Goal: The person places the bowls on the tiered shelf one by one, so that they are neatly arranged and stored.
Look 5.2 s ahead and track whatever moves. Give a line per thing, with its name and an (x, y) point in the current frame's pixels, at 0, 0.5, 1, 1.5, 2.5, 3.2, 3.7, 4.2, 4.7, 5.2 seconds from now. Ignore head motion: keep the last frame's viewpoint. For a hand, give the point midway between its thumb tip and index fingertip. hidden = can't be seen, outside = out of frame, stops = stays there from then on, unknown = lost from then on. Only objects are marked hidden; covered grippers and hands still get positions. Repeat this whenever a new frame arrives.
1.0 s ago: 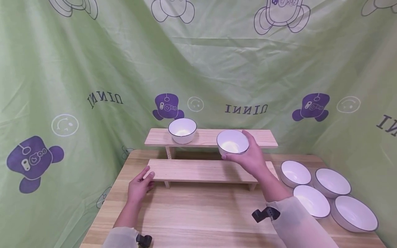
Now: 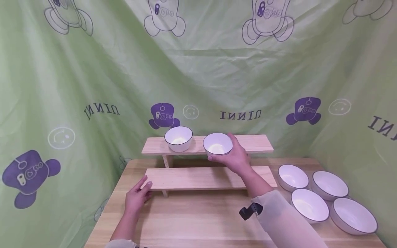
white bowl with dark rim: (218, 147) (215, 144) (212, 142) (210, 139) stops
right hand: (219, 145) (216, 143) (215, 141) (212, 137) (209, 135) (211, 135) (217, 137) (220, 139) (225, 142) (229, 146)

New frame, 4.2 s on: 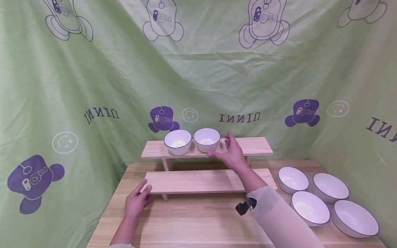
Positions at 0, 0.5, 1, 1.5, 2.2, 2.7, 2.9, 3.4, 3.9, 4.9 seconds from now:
right hand: (219, 142) (224, 145) (228, 149) (234, 153) (242, 157) (247, 161) (248, 163) (254, 168) (259, 173) (273, 184)

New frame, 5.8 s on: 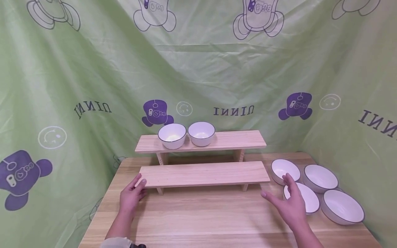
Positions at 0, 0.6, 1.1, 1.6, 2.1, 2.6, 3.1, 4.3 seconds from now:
right hand: (277, 184) (288, 189) (297, 193) (305, 198) (313, 204) unknown

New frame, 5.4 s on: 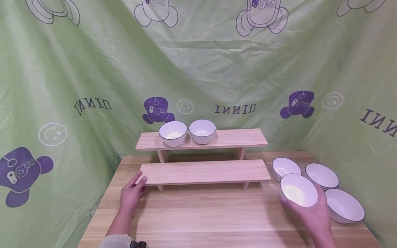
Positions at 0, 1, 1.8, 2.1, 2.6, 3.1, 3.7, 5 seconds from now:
white bowl with dark rim: (299, 192) (293, 188) (281, 180) (276, 176) (271, 172) (265, 164) (261, 157) (250, 144)
right hand: (304, 192) (299, 188) (286, 179) (281, 176) (275, 170) (269, 162) (264, 155) (254, 142)

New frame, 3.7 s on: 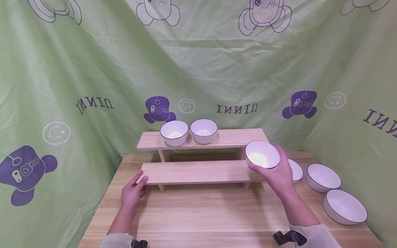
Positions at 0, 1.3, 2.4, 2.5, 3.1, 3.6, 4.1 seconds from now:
white bowl with dark rim: (262, 157) (251, 144) (242, 135) (241, 134) (239, 131) stops
right hand: (266, 155) (256, 142) (245, 132) (245, 131) (243, 127) stops

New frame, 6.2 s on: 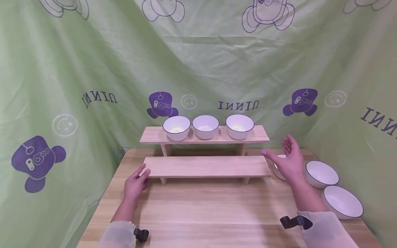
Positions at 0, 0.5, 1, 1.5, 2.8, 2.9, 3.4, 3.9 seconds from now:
right hand: (279, 143) (291, 154) (299, 167) (311, 179) (336, 197) (336, 198) (342, 202) (348, 204)

